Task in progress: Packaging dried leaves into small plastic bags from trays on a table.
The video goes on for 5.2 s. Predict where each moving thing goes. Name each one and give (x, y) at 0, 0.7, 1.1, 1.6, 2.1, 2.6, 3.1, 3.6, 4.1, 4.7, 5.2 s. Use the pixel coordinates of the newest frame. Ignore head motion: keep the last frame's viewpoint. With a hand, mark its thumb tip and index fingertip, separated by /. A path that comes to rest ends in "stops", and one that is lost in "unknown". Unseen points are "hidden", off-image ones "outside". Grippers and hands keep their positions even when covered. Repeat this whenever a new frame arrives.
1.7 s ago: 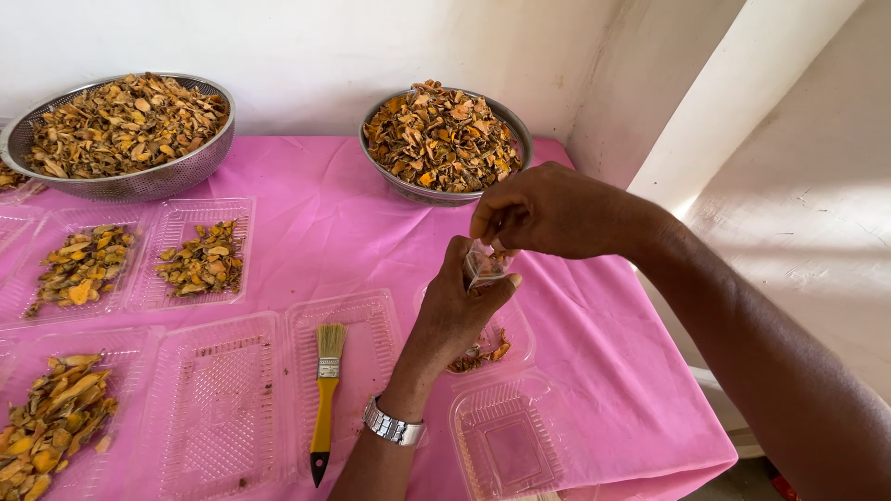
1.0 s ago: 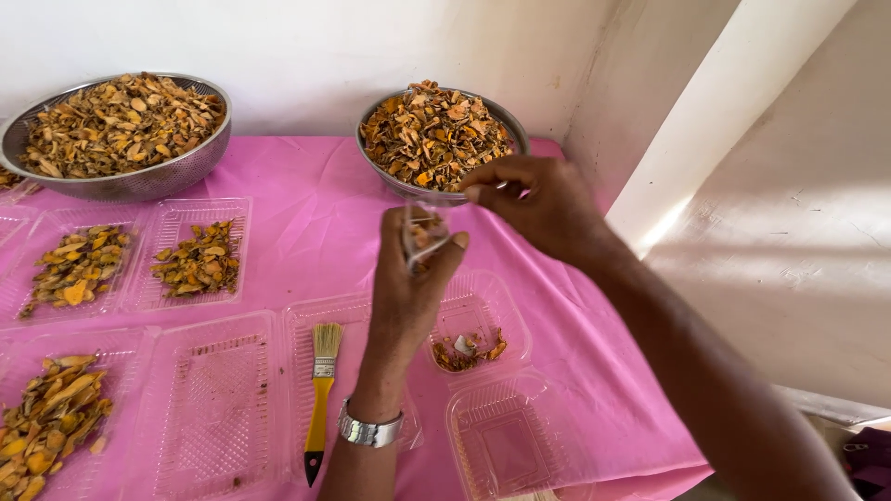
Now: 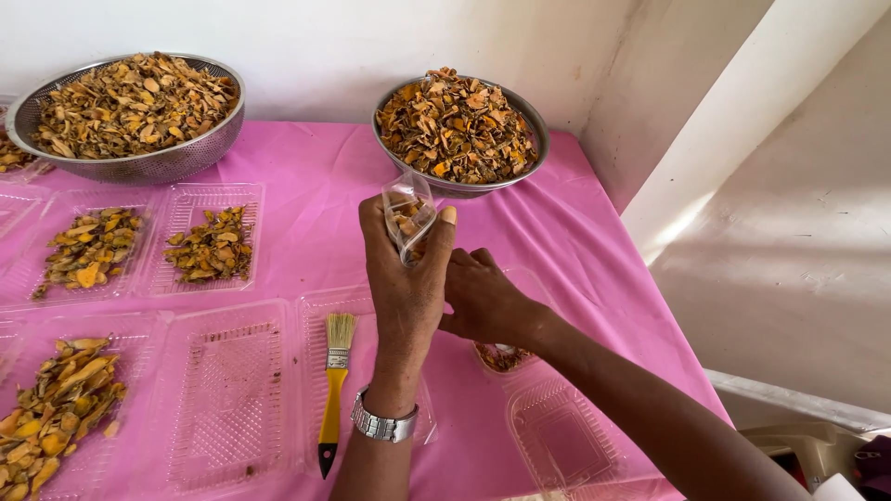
small clear plastic bag: (408, 220) (436, 225) (485, 251) (484, 243) (528, 218) (524, 196) (495, 195) (500, 195) (493, 193) (513, 211) (485, 199)
small clear clamshell container: (530, 373) (539, 374) (539, 374) (534, 368) (507, 379) (512, 377) (507, 379) (492, 374) (481, 379) stops
left hand: (455, 210)/(414, 197) (480, 222)/(445, 207) (518, 257)/(487, 241) (521, 249)/(481, 218) (570, 232)/(516, 183) (575, 201)/(521, 167) (538, 195)/(486, 167) (534, 201)/(492, 182) (528, 204)/(488, 189) (548, 224)/(512, 215) (516, 210)/(483, 204)
right hand: (427, 322)/(442, 304) (494, 206)/(500, 197) (500, 222)/(505, 222) (541, 302)/(548, 275) (533, 309)/(547, 277) (474, 362)/(476, 336) (468, 373)/(462, 348) (470, 362)/(465, 348) (503, 301)/(493, 285) (543, 187)/(532, 184) (561, 252)/(556, 237)

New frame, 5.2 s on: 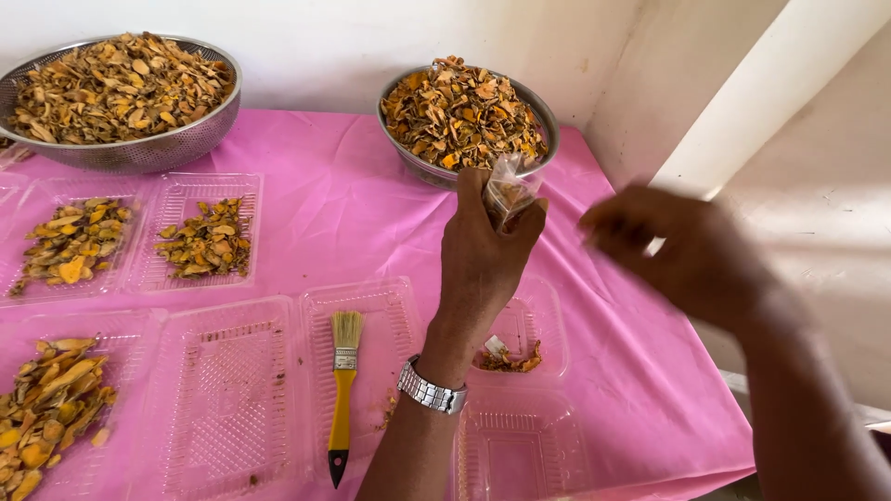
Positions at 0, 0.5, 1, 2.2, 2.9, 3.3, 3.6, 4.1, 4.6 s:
small clear plastic bag: (508, 195) (511, 194) (514, 193) (514, 196) (518, 197) (518, 199) (519, 201) (522, 205) (529, 207)
left hand: (542, 207)/(505, 201) (548, 206)/(498, 178) (548, 208)/(501, 185) (551, 211)/(503, 186) (547, 214)/(508, 197) (546, 215)/(510, 198) (549, 217)/(510, 199) (551, 219)/(515, 196) (558, 224)/(521, 198)
right hand: (587, 252)/(581, 235) (549, 367)/(538, 349) (525, 350)/(525, 347) (505, 384)/(487, 371) (510, 388)/(472, 374) (497, 388)/(479, 381) (517, 367)/(505, 361) (518, 390)/(482, 373) (516, 379)/(491, 374)

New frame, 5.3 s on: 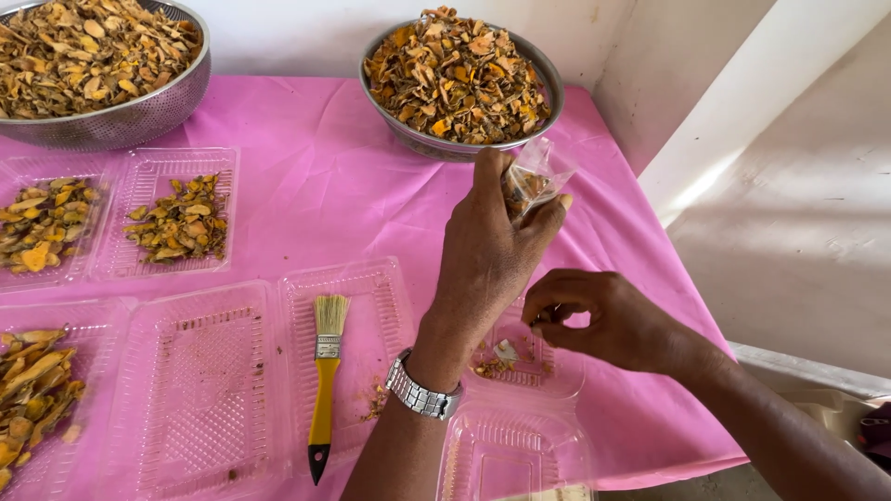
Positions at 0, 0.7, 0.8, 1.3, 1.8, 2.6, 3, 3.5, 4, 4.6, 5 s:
small clear plastic bag: (532, 184) (543, 191) (551, 190) (543, 189) (537, 187) (527, 169) (526, 178) (530, 178) (532, 182) (537, 182) (541, 183)
pinch of dried leaf pieces: (539, 321) (612, 156) (596, 145) (573, 147) hidden hidden hidden hidden hidden hidden hidden
left hand: (562, 201)/(521, 165) (583, 218)/(541, 190) (585, 221)/(544, 193) (580, 216)/(538, 187) (573, 211)/(534, 185) (564, 190)/(522, 174) (559, 197)/(523, 171) (562, 197)/(525, 173) (563, 199)/(523, 183) stops
right hand: (537, 330)/(524, 321) (606, 145)/(603, 120) (590, 131)/(589, 104) (568, 155)/(558, 139) (560, 150)/(555, 139) (528, 357)/(505, 322) (487, 381)/(465, 349) (492, 364)/(482, 363) (478, 381)/(467, 373) (515, 359)/(510, 355) (500, 370)/(489, 360)

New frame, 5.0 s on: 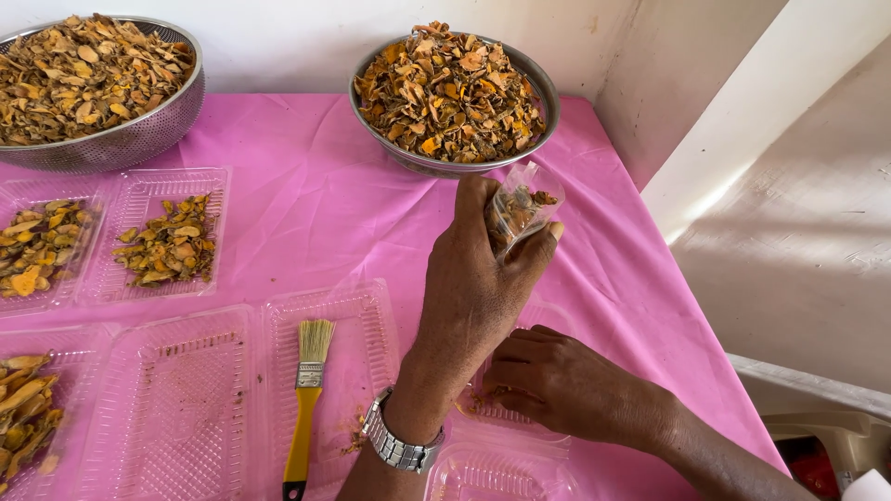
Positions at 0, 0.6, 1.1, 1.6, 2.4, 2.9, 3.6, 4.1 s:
small clear plastic bag: (522, 210) (517, 215) (526, 215) (536, 222) (522, 214) (525, 215) (529, 214) (533, 213)
left hand: (551, 231)/(510, 214) (556, 236)/(514, 215) (565, 235)/(518, 223) (579, 237)/(530, 224) (563, 233)/(515, 219) stops
right hand: (485, 402)/(476, 390) (494, 384)/(500, 384) (613, 231)/(605, 224) (566, 175)/(554, 176) (537, 390)/(555, 399) (535, 388)/(556, 391) (511, 408)/(533, 376) (518, 394)/(537, 390)

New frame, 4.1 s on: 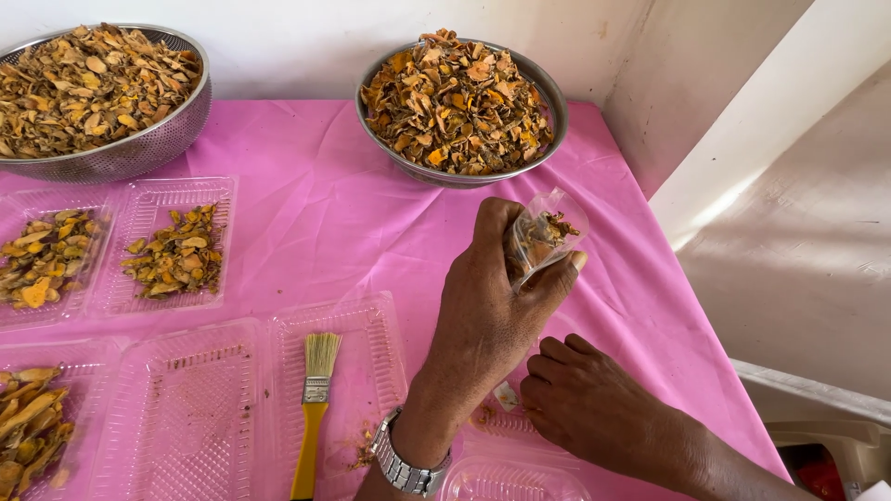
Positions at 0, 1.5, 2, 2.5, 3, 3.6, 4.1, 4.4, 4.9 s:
small clear plastic bag: (543, 238) (517, 229) (509, 229) (512, 229) (536, 240) (555, 247) (547, 255) (549, 253) (539, 257)
left hand: (578, 261)/(528, 246) (566, 242)/(519, 227) (554, 239)/(506, 211) (557, 241)/(509, 228) (580, 257)/(529, 245) (598, 263)/(554, 247) (585, 275)/(552, 248) (594, 275)/(568, 255) (590, 277)/(567, 247)
right hand: (525, 410)/(543, 406) (603, 304)/(598, 286) (479, 426)/(465, 408) (484, 408)/(499, 411) (622, 277)/(620, 272) (607, 238)/(587, 218) (558, 299)/(569, 289) (583, 275)/(569, 248) (568, 294)/(529, 266)

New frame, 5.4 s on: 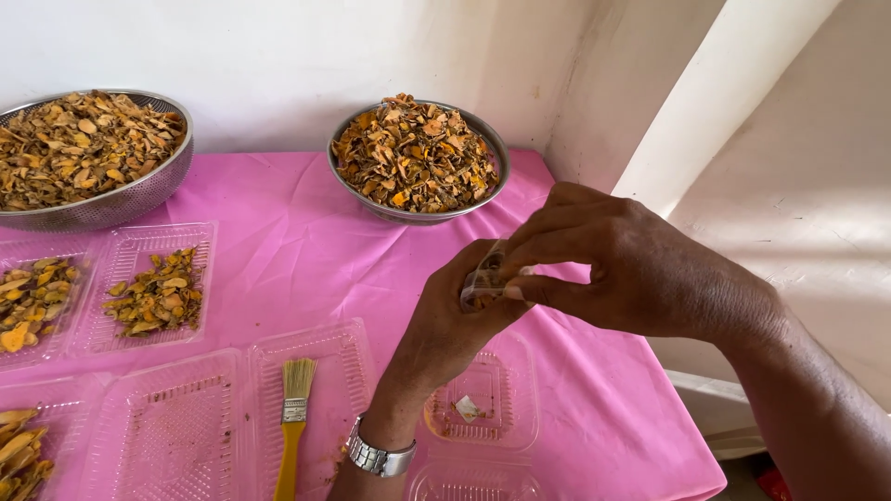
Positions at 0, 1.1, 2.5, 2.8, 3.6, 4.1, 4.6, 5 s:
small clear plastic bag: (486, 278) (487, 288) (472, 290) (483, 289) (500, 308) (512, 317) (515, 324) (537, 301)
left hand: (533, 292)/(519, 287) (535, 297)/(531, 285) (481, 254)/(483, 244) (492, 260)/(493, 250) (513, 277)/(507, 280) (512, 277)/(504, 279) (515, 281)/(498, 287) (523, 294)/(506, 289)
right hand: (510, 293)/(491, 275) (509, 292)/(488, 286) (453, 337)/(475, 320) (447, 324)/(469, 330) (473, 314)/(476, 330) (536, 283)/(529, 286) (542, 286)/(540, 291) (573, 267)/(567, 275)

